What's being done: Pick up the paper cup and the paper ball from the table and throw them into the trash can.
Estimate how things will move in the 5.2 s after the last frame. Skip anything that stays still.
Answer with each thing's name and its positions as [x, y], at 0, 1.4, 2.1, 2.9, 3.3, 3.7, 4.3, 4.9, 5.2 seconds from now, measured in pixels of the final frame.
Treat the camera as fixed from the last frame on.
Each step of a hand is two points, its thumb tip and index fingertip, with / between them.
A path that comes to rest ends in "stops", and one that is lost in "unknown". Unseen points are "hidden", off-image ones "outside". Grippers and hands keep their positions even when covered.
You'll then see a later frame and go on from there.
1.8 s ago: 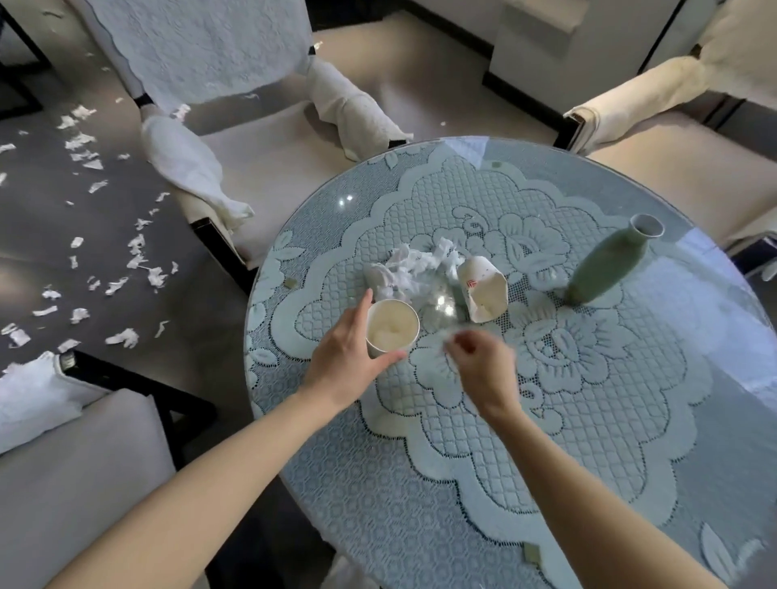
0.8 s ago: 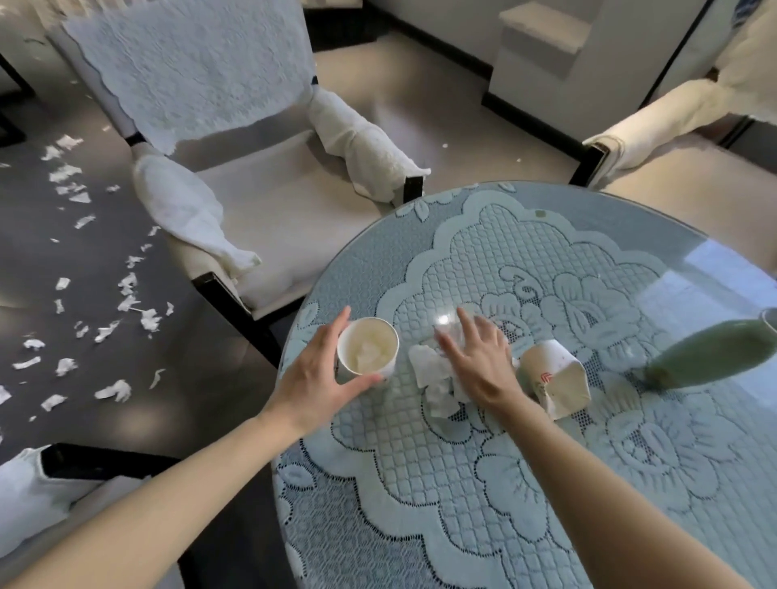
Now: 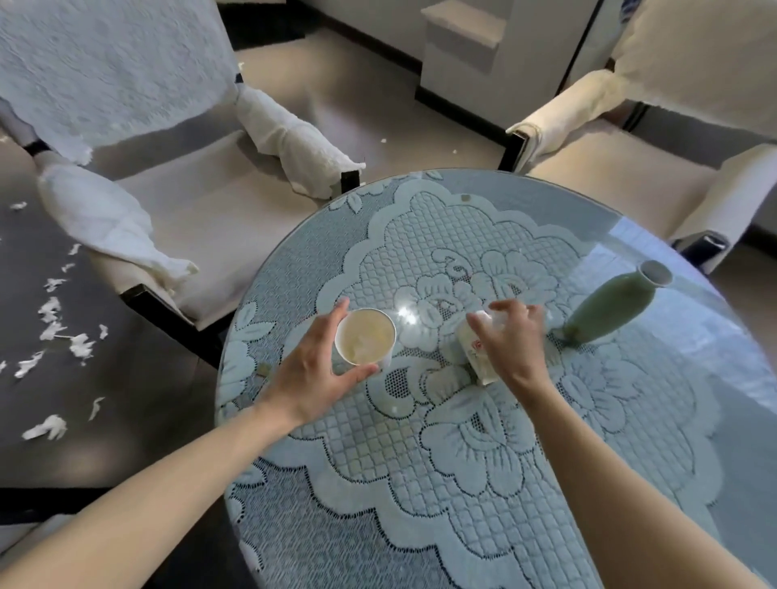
white paper cup: [365, 339] [374, 343] [216, 339] outside outside outside outside outside outside
crushed paper cup: [481, 346] [481, 353] [313, 299] outside outside outside outside outside outside
left hand: [383, 363]/[343, 289] [392, 368]/[348, 298] [246, 365]/[184, 308] outside outside outside outside outside outside
right hand: [466, 315]/[489, 308] [446, 355]/[483, 344] [276, 311]/[294, 253] outside outside outside outside outside outside

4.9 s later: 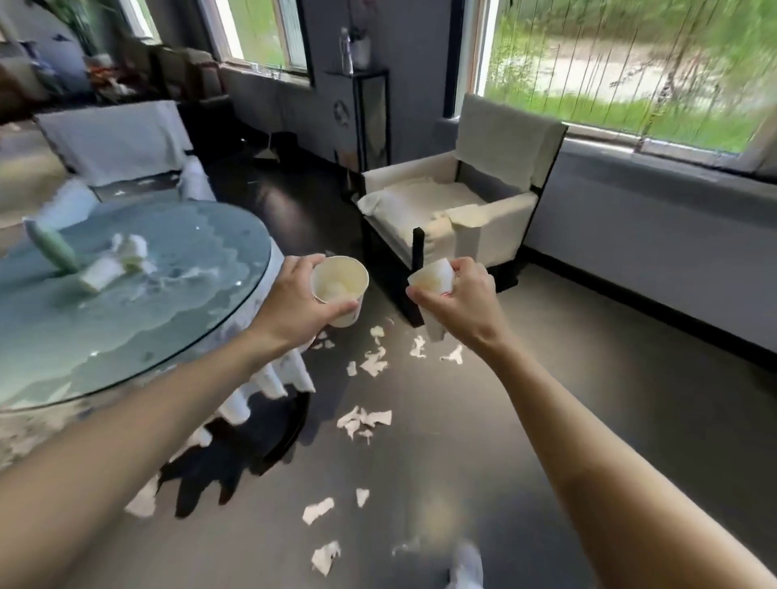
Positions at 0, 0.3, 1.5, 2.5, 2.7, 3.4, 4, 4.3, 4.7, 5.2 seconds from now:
white paper cup: [340, 287] [364, 187] [288, 83] [259, 68] [261, 69] [278, 113] hidden hidden hidden hidden
crushed paper cup: [432, 287] [422, 181] [307, 82] [272, 70] [273, 71] [286, 114] hidden hidden hidden hidden
left hand: [355, 304]/[326, 261] [376, 196]/[356, 169] [294, 83]/[282, 76] [262, 69]/[255, 65] [263, 71]/[258, 68] [280, 112]/[277, 113] [275, 112]/[274, 113] [272, 79]/[272, 76] [281, 48]/[286, 38] [269, 44]/[279, 31]
right hand: [407, 288]/[439, 269] [409, 180]/[426, 170] [298, 75]/[306, 82] [267, 66]/[274, 68] [268, 68]/[275, 70] [282, 112]/[289, 115] [283, 117]/[288, 118] [277, 80]/[282, 79] [283, 44]/[290, 36] [267, 44]/[270, 35]

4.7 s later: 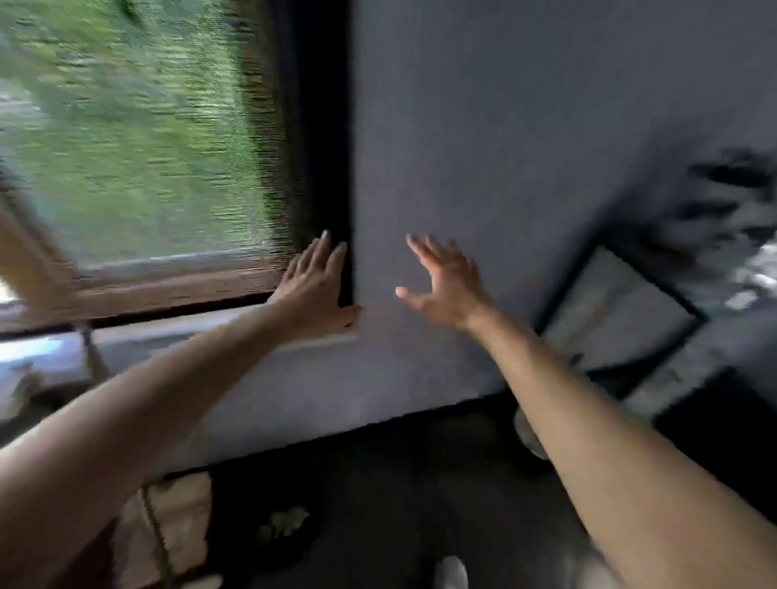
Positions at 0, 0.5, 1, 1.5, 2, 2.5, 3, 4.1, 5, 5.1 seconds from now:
left hand: [365, 306]/[340, 235] outside unknown
right hand: [395, 286]/[411, 229] outside unknown

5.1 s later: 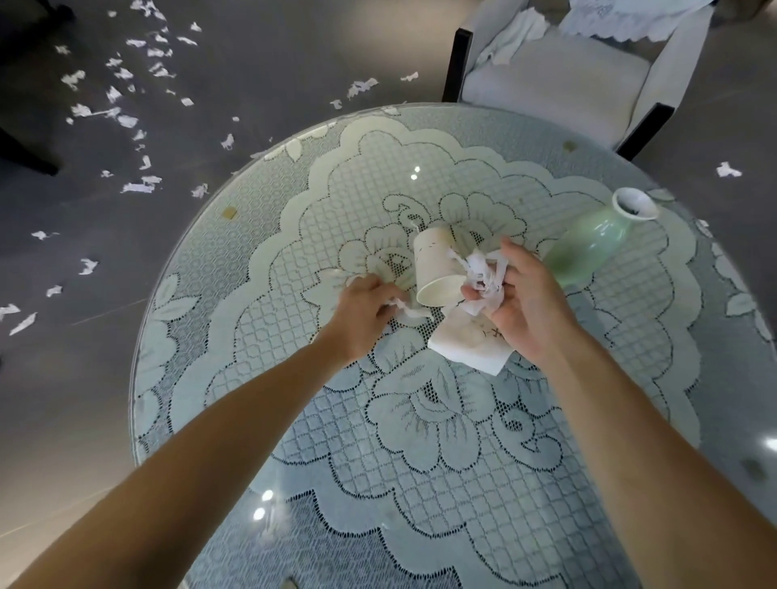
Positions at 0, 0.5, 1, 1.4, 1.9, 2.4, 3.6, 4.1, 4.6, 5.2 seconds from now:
flower-print paper cup: [438, 265] [438, 265] [441, 263] [439, 266] [427, 245] [444, 265] [330, 216] [740, 330] hidden hidden
flattened printed paper cup: [471, 340] [471, 340] [461, 342] [460, 354] [474, 359] [461, 349] [364, 304] [679, 455] hidden hidden
crumpled white tissue: [484, 278] [506, 305] [500, 309] [493, 320] [515, 328] [502, 323] [458, 309] hidden hidden hidden
left hand: [396, 308]/[406, 297] [390, 224]/[395, 258] [464, 258]/[403, 246] [451, 268]/[413, 268] [443, 252]/[401, 247] [468, 274]/[418, 269] [352, 224]/[305, 225] [761, 363]/[673, 301] unknown
right hand: [495, 241]/[479, 256] [503, 273]/[498, 279] [473, 305]/[480, 296] [469, 330]/[481, 304] [499, 335]/[494, 311] [479, 314]/[486, 295] [458, 282]/[456, 318] outside unknown

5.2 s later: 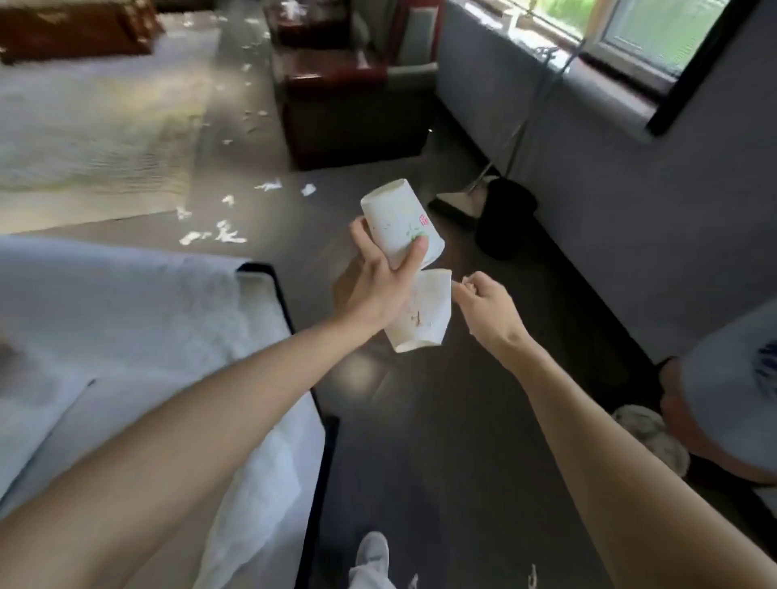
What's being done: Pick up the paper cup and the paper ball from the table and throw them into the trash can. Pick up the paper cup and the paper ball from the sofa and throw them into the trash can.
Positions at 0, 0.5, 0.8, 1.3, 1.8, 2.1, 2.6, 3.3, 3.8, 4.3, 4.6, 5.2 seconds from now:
flower-print paper cup: [402, 223] [488, 81] [507, 52] [543, 79] [541, 142] [529, 180] hidden hidden hidden hidden hidden hidden
flattened printed paper cup: [421, 310] [488, 134] [508, 94] [536, 103] [543, 157] hidden hidden hidden hidden hidden hidden hidden
crumpled white tissue: [467, 284] [546, 130] [557, 88] [573, 103] [559, 154] [539, 186] hidden hidden hidden hidden hidden hidden
left hand: [418, 232]/[374, 223] [497, 83]/[473, 81] [516, 55]/[493, 55] [549, 81]/[532, 80] [548, 142]/[532, 143] [532, 180]/[517, 181] [524, 178]/[524, 178] [520, 148]/[516, 143] [411, 14]/outside outside outside outside
right hand: [448, 276]/[464, 295] [531, 128]/[544, 133] [545, 89]/[555, 92] [565, 100]/[569, 106] [549, 157]/[559, 151] [538, 187]/[535, 186] [536, 188]/[535, 187] [534, 139]/[538, 145] outside outside outside outside

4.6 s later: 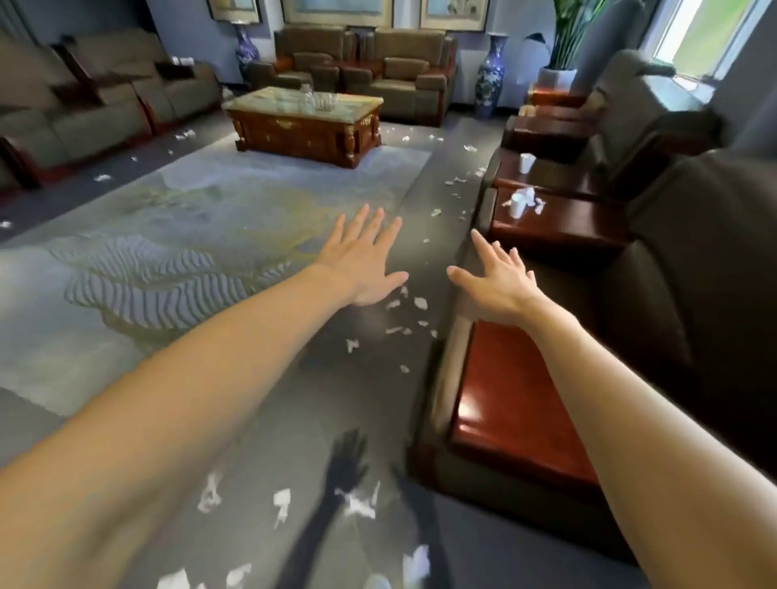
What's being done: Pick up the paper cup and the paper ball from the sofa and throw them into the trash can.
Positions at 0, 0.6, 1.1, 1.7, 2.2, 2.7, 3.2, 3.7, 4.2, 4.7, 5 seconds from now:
white paper cup: [518, 205] [518, 205] [518, 205] [518, 205] [518, 205] [522, 203] [528, 204] [530, 205] [530, 207] [538, 165] [534, 158]
white paper scraps: [531, 198] [531, 198] [531, 198] [531, 198] [531, 198] [531, 198] [515, 208] [531, 205] [512, 199] [509, 161] [505, 164]
left hand: [408, 267]/[397, 209] [421, 107]/[419, 80] [492, 91]/[498, 72] [525, 105]/[536, 96] [513, 160]/[532, 156] [512, 189]/[529, 186] [509, 195]/[512, 192] [532, 188]/[540, 190] [531, 181]/[521, 178] [527, 137]/[529, 138] [527, 148]/[532, 139]
right hand: [450, 268]/[473, 230] [440, 113]/[460, 96] [509, 89]/[528, 82] [538, 101]/[558, 103] [514, 162]/[532, 171] [517, 181]/[536, 186] [526, 182]/[543, 186] [529, 181]/[544, 187] [529, 184]/[543, 190] [533, 145]/[551, 148] [530, 139]/[547, 142]

